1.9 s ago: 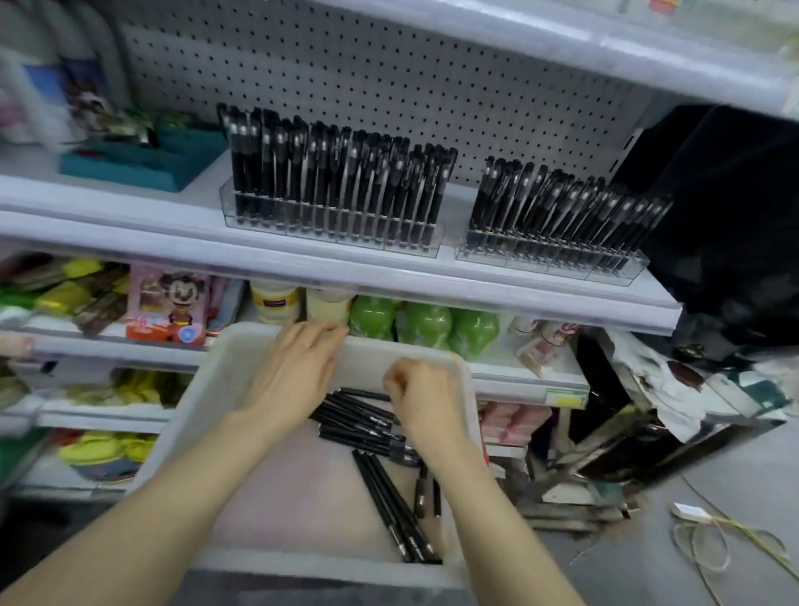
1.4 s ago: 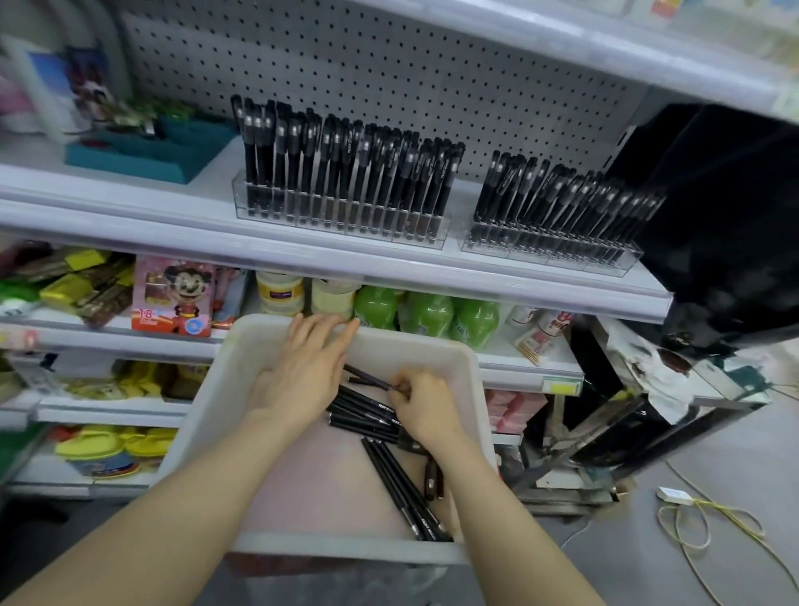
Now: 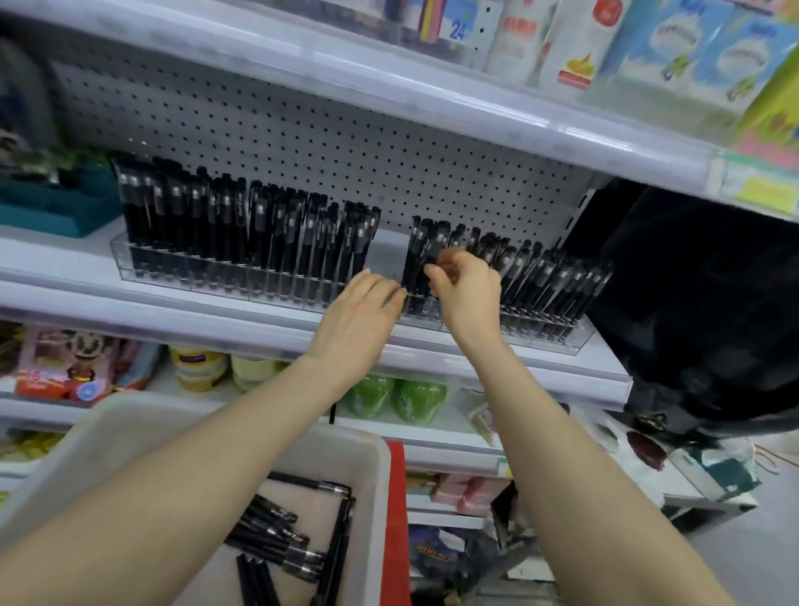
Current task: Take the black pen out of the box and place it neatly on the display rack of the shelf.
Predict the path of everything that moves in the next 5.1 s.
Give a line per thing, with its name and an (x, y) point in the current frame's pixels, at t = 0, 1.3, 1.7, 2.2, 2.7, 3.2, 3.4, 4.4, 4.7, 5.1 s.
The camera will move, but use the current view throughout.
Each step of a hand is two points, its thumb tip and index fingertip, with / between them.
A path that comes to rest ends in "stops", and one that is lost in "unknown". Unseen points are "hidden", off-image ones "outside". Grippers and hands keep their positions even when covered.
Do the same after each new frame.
black pen: (308, 482) (277, 489) (276, 483) (368, 367) (500, 260) (450, 262) (451, 262) hidden hidden hidden
black pen: hidden hidden hidden hidden hidden hidden hidden (260, 507) (261, 500) (311, 409)
left hand: (366, 330)/(391, 294) (226, 442)/(249, 412) (231, 440)/(248, 411) (321, 383)/(326, 372) (385, 322)/(402, 285) (373, 327)/(392, 300) (370, 329)/(393, 299) (233, 459)/(253, 409) (228, 460)/(253, 412) (276, 438)/(280, 433)
right hand: (431, 264)/(436, 262) (329, 506)/(314, 491) (311, 495)/(308, 484) (363, 369)/(381, 350) (498, 258)/(492, 262) (443, 271)/(444, 284) (444, 271)/(445, 282) (272, 524)/(286, 510) (269, 511)/(276, 505) (330, 394)/(331, 406)

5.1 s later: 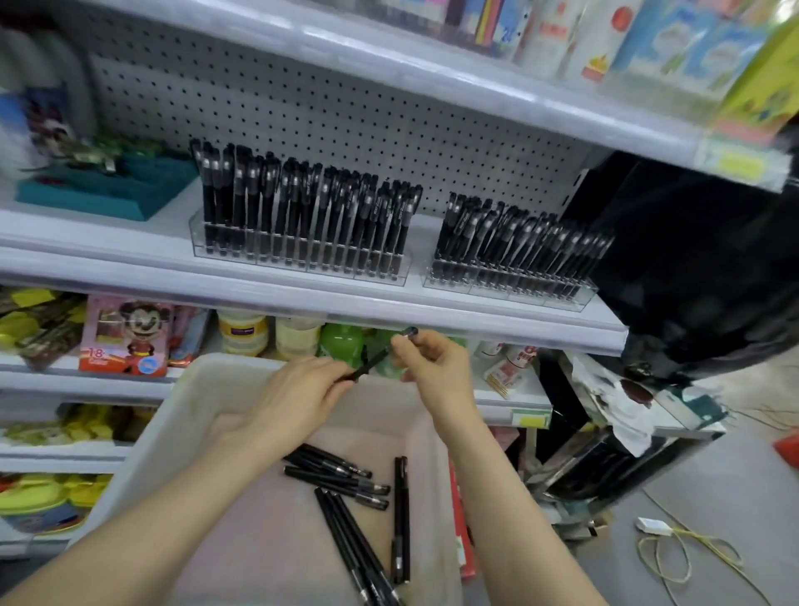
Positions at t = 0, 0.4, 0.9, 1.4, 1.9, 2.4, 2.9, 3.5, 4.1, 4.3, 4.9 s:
black pen: (380, 356) (484, 284) (495, 228) (489, 238) hidden hidden hidden hidden hidden hidden hidden
black pen: hidden hidden hidden hidden (339, 461) (337, 460) (371, 386) (521, 264) (506, 236) hidden hidden
left hand: (352, 381)/(350, 380) (433, 305)/(439, 285) (414, 286)/(445, 250) (403, 298)/(435, 262) (327, 390)/(348, 359) (302, 419)/(343, 369) (322, 390)/(362, 352) (440, 294)/(458, 264) (422, 290)/(457, 251) (414, 296)/(448, 261) (282, 393)/(302, 369)
right hand: (397, 342)/(398, 352) (480, 284)/(475, 296) (489, 236)/(492, 248) (479, 253)/(484, 269) (443, 320)/(435, 305) (352, 470)/(358, 461) (379, 387)/(380, 383) (525, 259)/(531, 254) (494, 246)/(495, 249) (496, 255)/(500, 248) (327, 429)/(324, 424)

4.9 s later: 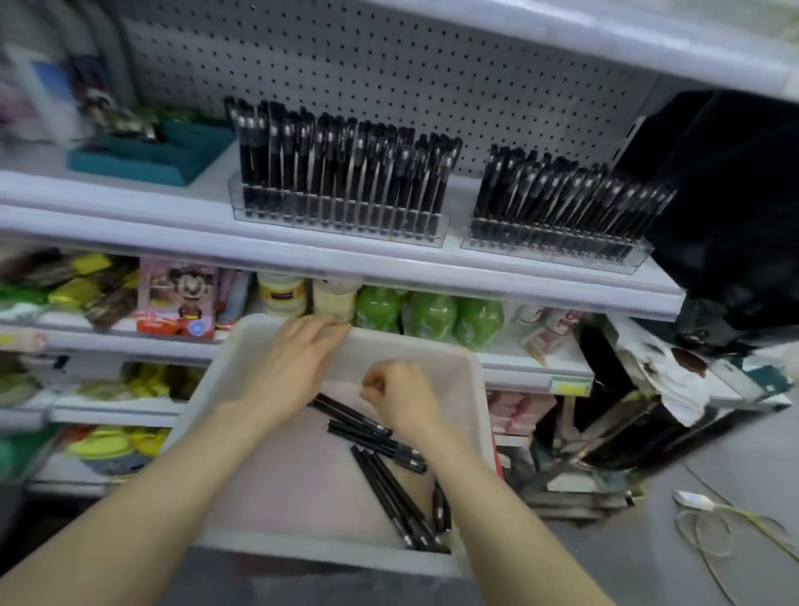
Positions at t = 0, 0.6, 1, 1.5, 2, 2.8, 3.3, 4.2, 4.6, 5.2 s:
black pen: (353, 414) (375, 384) (471, 272) (586, 198) (561, 194) hidden hidden hidden hidden hidden
black pen: (337, 414) (337, 414) (337, 414) (337, 414) (337, 414) (337, 414) (370, 410) (511, 251) (505, 374) hidden
left hand: (324, 352)/(341, 330) (324, 332)/(354, 314) (440, 282)/(437, 280) (469, 252)/(491, 210) (456, 251)/(488, 212) (375, 325)/(382, 319) (358, 354)/(381, 331) (490, 249)/(512, 209) (470, 250)/(504, 202) (436, 263)/(462, 229)
right hand: (368, 388)/(364, 384) (393, 388)/(390, 388) (471, 272)/(481, 261) (603, 188)/(603, 189) (551, 201)/(550, 202) (390, 390)/(386, 390) (391, 429)/(397, 420) (521, 265)/(514, 264) (519, 260)/(510, 261) (480, 265)/(473, 266)

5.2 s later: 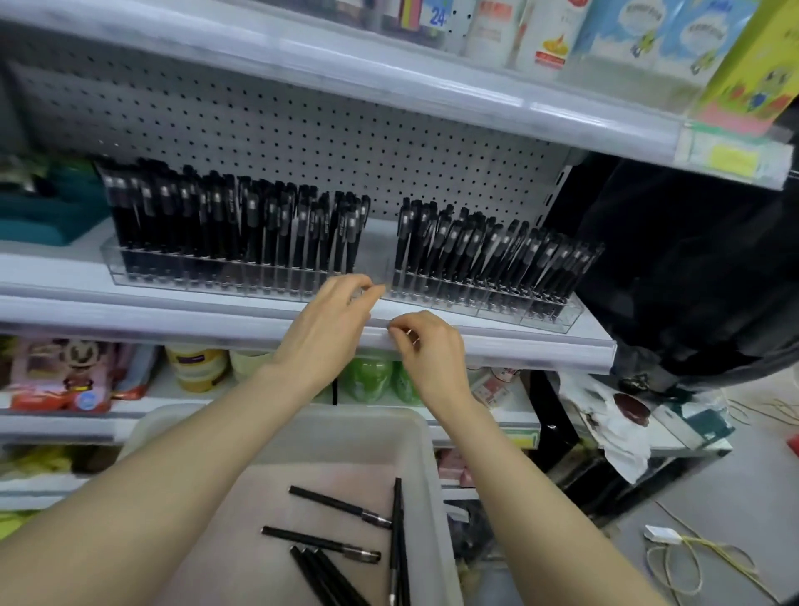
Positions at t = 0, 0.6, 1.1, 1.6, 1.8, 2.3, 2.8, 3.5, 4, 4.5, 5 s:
black pen: (340, 506) (325, 504) (347, 372) (473, 294) (513, 253) (489, 249) (487, 253) hidden hidden hidden hidden
black pen: (321, 544) (321, 544) (321, 544) (321, 544) (321, 544) (321, 544) (321, 544) (321, 544) (321, 499) (387, 361) (457, 308)
left hand: (349, 326)/(375, 290) (287, 421)/(305, 393) (337, 380)/(339, 368) (411, 313)/(418, 282) (389, 304)/(411, 267) (386, 299)/(415, 262) (381, 305)/(414, 267) (281, 429)/(297, 401) (270, 441)/(293, 412) (362, 372)/(371, 359) (414, 321)/(421, 297)
right hand: (396, 328)/(390, 329) (363, 493)/(352, 487) (362, 378)/(364, 363) (481, 296)/(479, 283) (519, 248)/(526, 245) (486, 251)/(490, 261) (481, 263)/(483, 268) (340, 453)/(333, 450) (350, 507)/(348, 497) (387, 367)/(391, 354) (464, 303)/(463, 303)

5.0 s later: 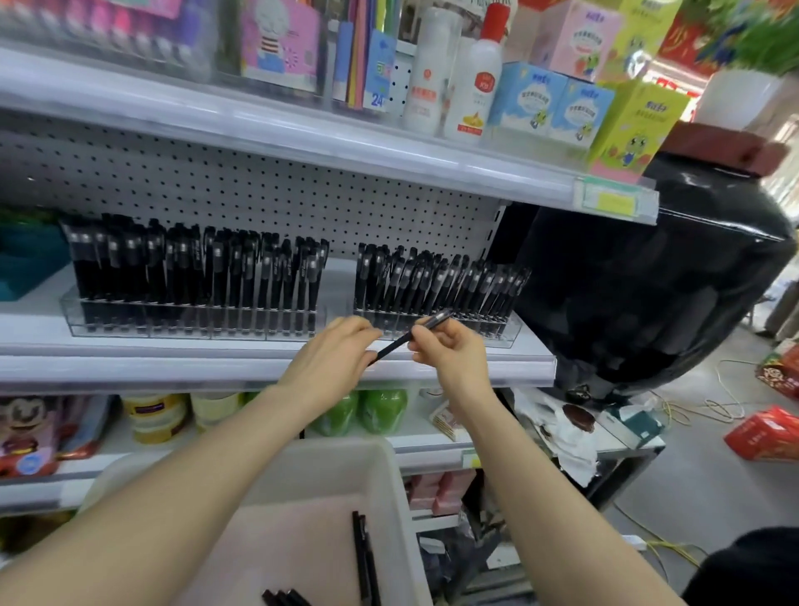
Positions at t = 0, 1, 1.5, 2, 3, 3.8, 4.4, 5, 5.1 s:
black pen: (411, 336) (465, 272) (455, 281) hidden hidden hidden hidden hidden hidden
black pen: hidden hidden hidden hidden outside (321, 377) (381, 324) (471, 264) (468, 265)
left hand: (374, 351)/(379, 328) (344, 330)/(368, 306) (342, 333)/(367, 308) (318, 363)/(340, 330) (206, 505)/(230, 445) (288, 397)/(293, 388) (349, 321)/(351, 269) (332, 335)/(361, 293) (330, 335)/(362, 294)
right hand: (418, 331)/(417, 331) (464, 264)/(468, 274) (445, 293)/(449, 307) (440, 320)/(444, 309) outside/(282, 581) (350, 350)/(350, 348) (392, 340)/(394, 338) (466, 272)/(465, 279) (464, 273)/(465, 277)

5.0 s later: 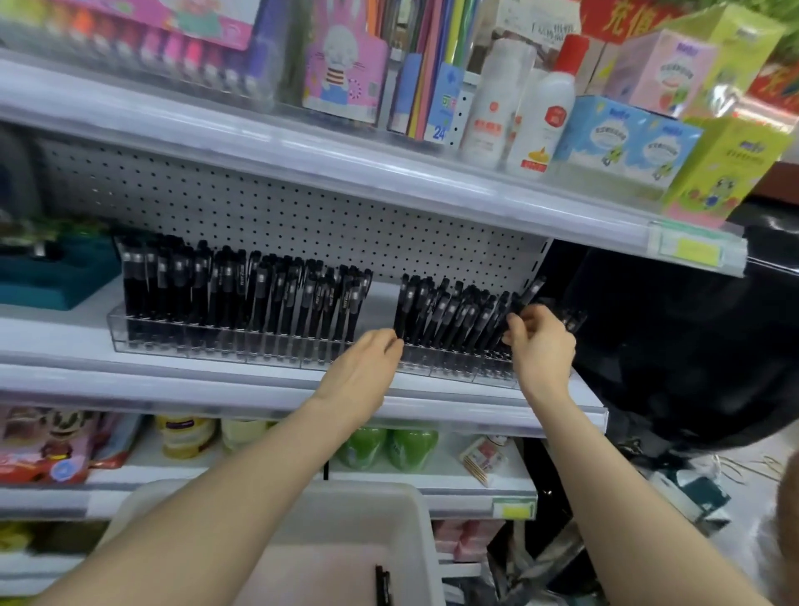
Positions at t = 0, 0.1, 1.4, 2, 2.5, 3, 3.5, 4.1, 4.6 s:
black pen: (522, 304) (518, 304) (521, 302) (508, 318) (506, 327) hidden hidden hidden hidden
black pen: (380, 586) (380, 586) (380, 586) (380, 586) (380, 586) (380, 586) (380, 586) outside (382, 424)
left hand: (369, 369)/(402, 327) (367, 369)/(403, 328) (365, 363)/(397, 337) (365, 361)/(396, 339) (366, 363)/(398, 337) (350, 383)/(387, 351) (287, 502)/(299, 481) (280, 502)/(305, 470) (332, 461)/(334, 455)
right hand: (517, 312)/(515, 320) (514, 312)/(514, 316) (513, 314)/(512, 318) (501, 333)/(503, 334) (494, 344)/(493, 354) (497, 355)/(508, 341) (374, 539)/(369, 538) (357, 565)/(353, 541) (389, 423)/(396, 411)

